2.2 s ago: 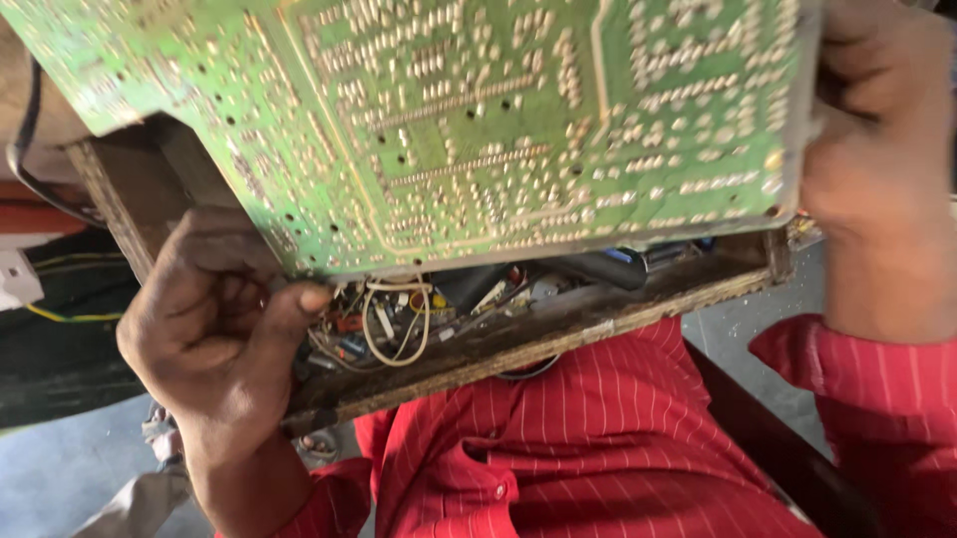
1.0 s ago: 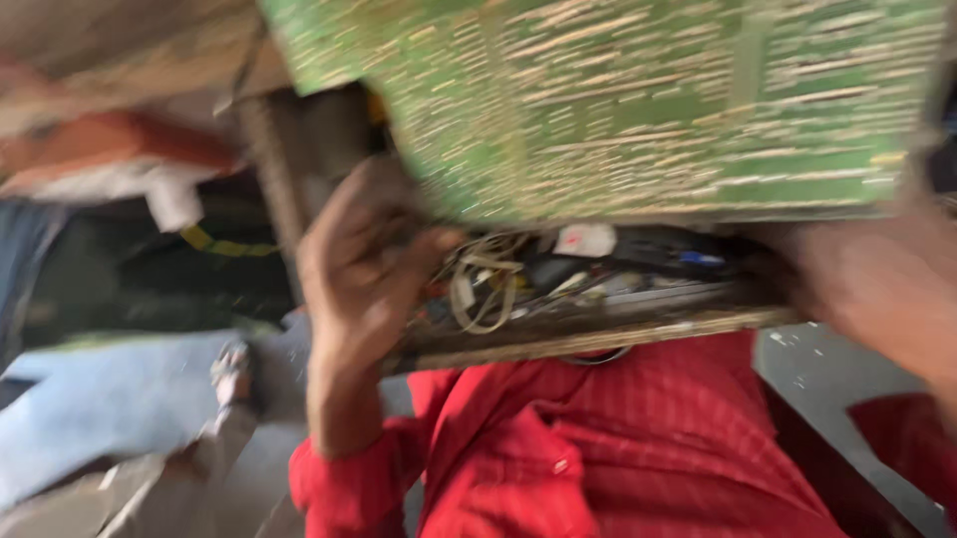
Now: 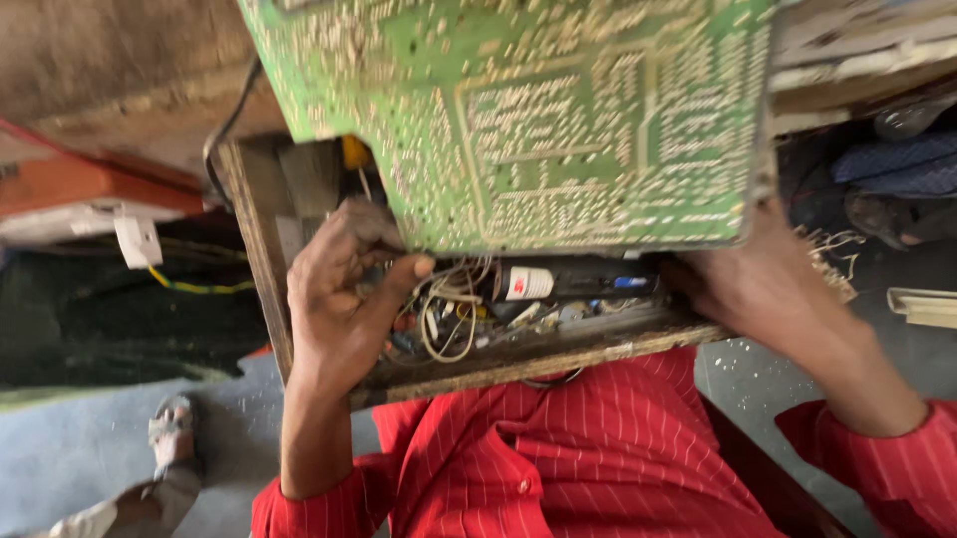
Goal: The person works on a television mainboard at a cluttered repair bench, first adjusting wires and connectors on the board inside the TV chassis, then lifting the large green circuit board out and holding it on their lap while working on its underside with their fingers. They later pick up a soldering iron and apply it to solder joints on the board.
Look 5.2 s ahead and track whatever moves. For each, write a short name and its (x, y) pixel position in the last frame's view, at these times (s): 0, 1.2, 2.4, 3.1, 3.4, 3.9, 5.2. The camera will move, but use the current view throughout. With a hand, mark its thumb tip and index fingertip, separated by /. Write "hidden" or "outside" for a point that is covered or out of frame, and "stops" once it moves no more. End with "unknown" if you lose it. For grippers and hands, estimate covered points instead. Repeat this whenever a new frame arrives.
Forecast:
large green circuit board: (531, 102) (519, 26) (499, 23) (487, 32) (487, 32) outside outside
wooden drawer of tools and parts: (501, 306) (522, 273) (385, 182) stops
small blue-handled scraping tool: hidden hidden outside (558, 303) (536, 288) (466, 139) (448, 103)
left hand: (427, 267)/(404, 247) (444, 250)/(413, 238) (467, 302)/(451, 265) (510, 311)/(506, 303) (467, 285)/(461, 286) (372, 178)/(321, 154) (374, 111)/(384, 71)
right hand: (687, 260)/(671, 224) (782, 245)/(785, 226) (900, 155)/(879, 154) (557, 309)/(556, 280) (557, 311)/(550, 288) (451, 148)/(435, 117) (376, 79)/(368, 56)

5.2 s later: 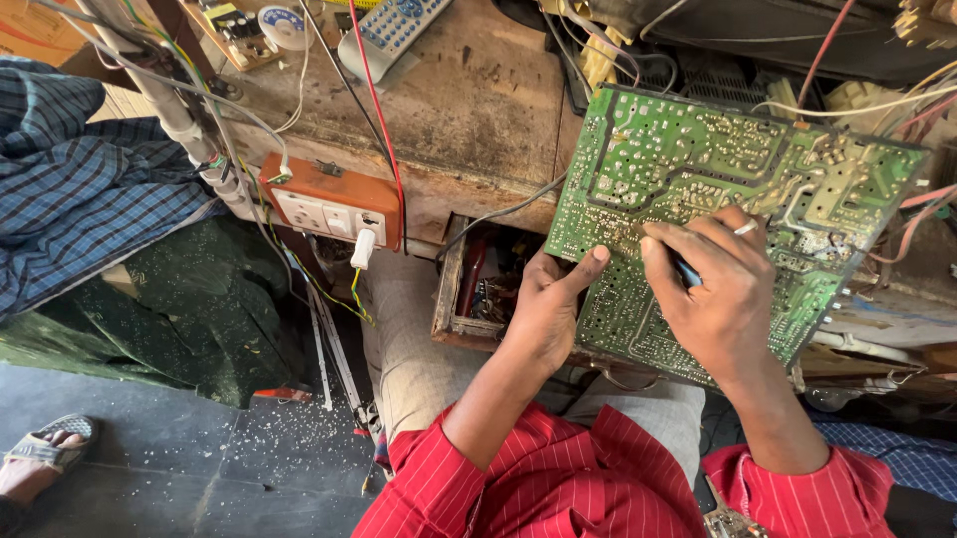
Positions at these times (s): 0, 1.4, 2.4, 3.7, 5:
small blue-handled scraping tool: (685, 271) (663, 278) (665, 273) (670, 277) (676, 280)

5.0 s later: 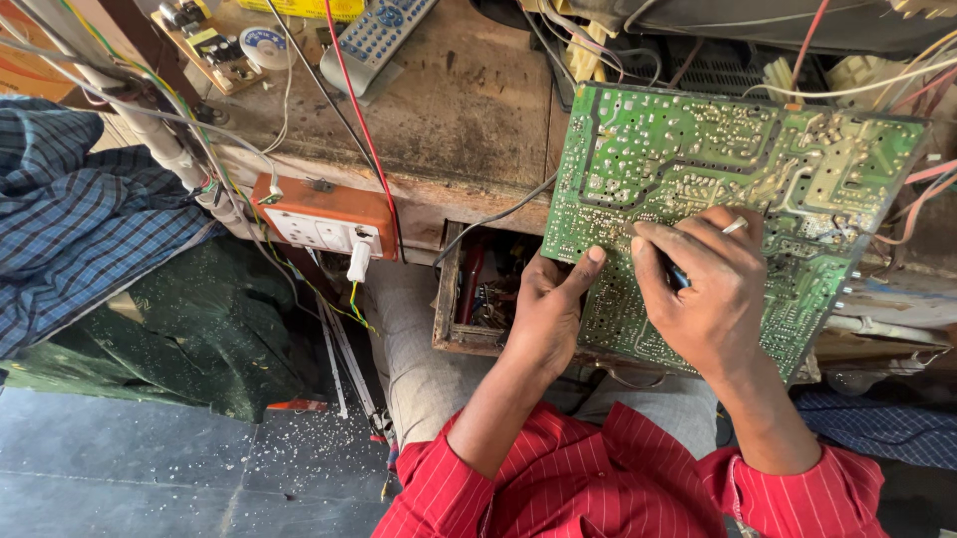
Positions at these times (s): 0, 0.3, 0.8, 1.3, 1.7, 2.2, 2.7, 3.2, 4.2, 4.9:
large green circuit board: (724, 227) (726, 223) (726, 234) (723, 237) (710, 242) (703, 246) (710, 250) (722, 235) (730, 227) (687, 252)
small blue-handled scraping tool: (676, 273) (671, 271) (662, 274) (676, 269) (657, 277) (849, 349) (877, 273) (817, 256) (745, 271) (804, 299)
right hand: (641, 237)/(641, 226) (634, 235)/(637, 227) (630, 244)/(631, 232) (633, 240)/(634, 226) (630, 247)/(633, 232) (790, 314)/(806, 292) (837, 254)/(856, 228) (770, 247)/(786, 216) (717, 258)/(729, 242) outside

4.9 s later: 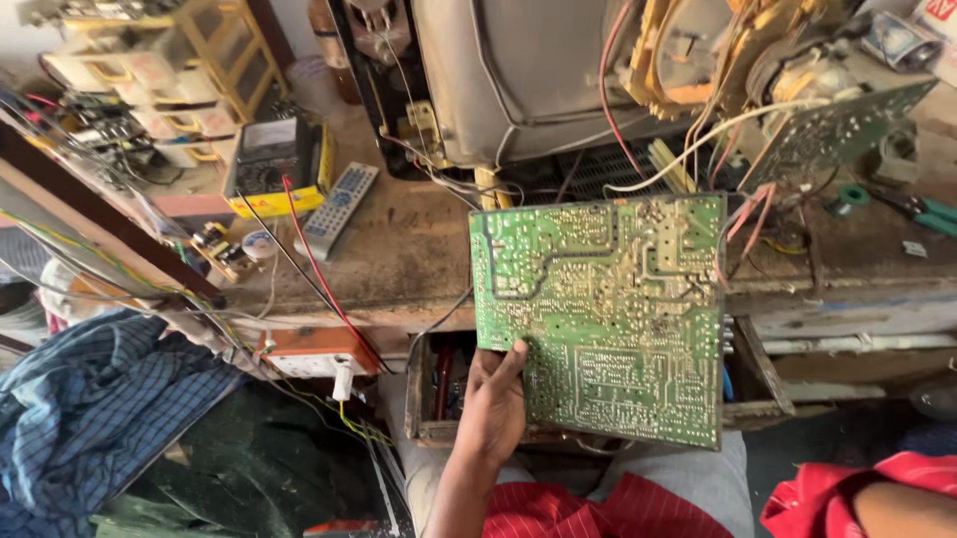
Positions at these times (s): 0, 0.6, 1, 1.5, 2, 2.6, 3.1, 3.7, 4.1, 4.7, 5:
large green circuit board: (604, 315) (613, 313) (621, 302) (608, 289) (603, 290) stops
small blue-handled scraping tool: (647, 346) (682, 365) (603, 317) (553, 310) (557, 321) (553, 320) stops
right hand: (791, 379)/(797, 357) (661, 354)/(658, 341) (582, 296)/(578, 274) (541, 311)/(541, 299) (538, 312)/(537, 304) (529, 311)/(526, 301) stops

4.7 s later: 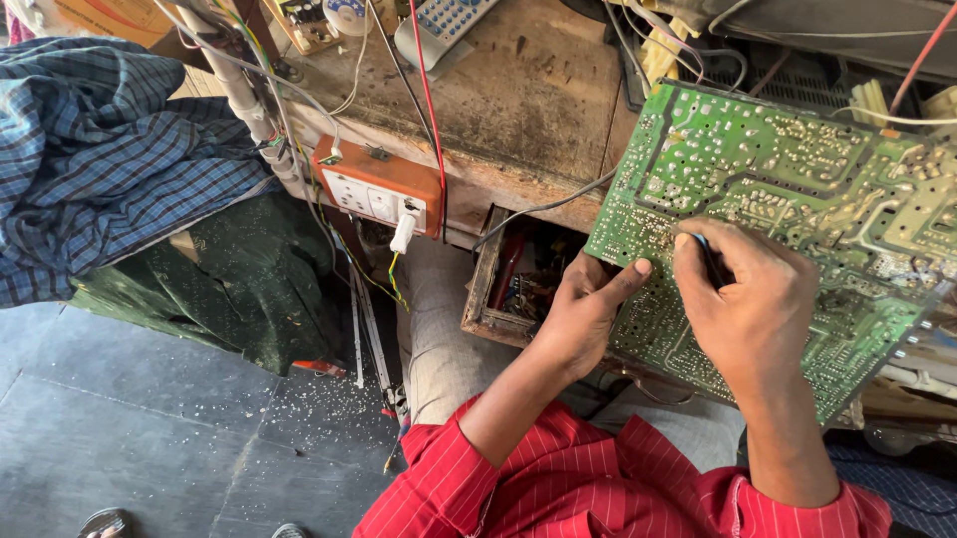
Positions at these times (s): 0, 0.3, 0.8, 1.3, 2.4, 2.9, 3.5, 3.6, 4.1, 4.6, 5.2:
small blue-handled scraping tool: (707, 256) (707, 252) (706, 255) (707, 258) (745, 249) (720, 262) (709, 254) stops
right hand: (684, 238)/(687, 223) (681, 236)/(685, 226) (682, 237)/(687, 224) (682, 238)/(686, 225) (710, 237)/(710, 220) (689, 248)/(687, 234) (682, 241)/(682, 231) stops

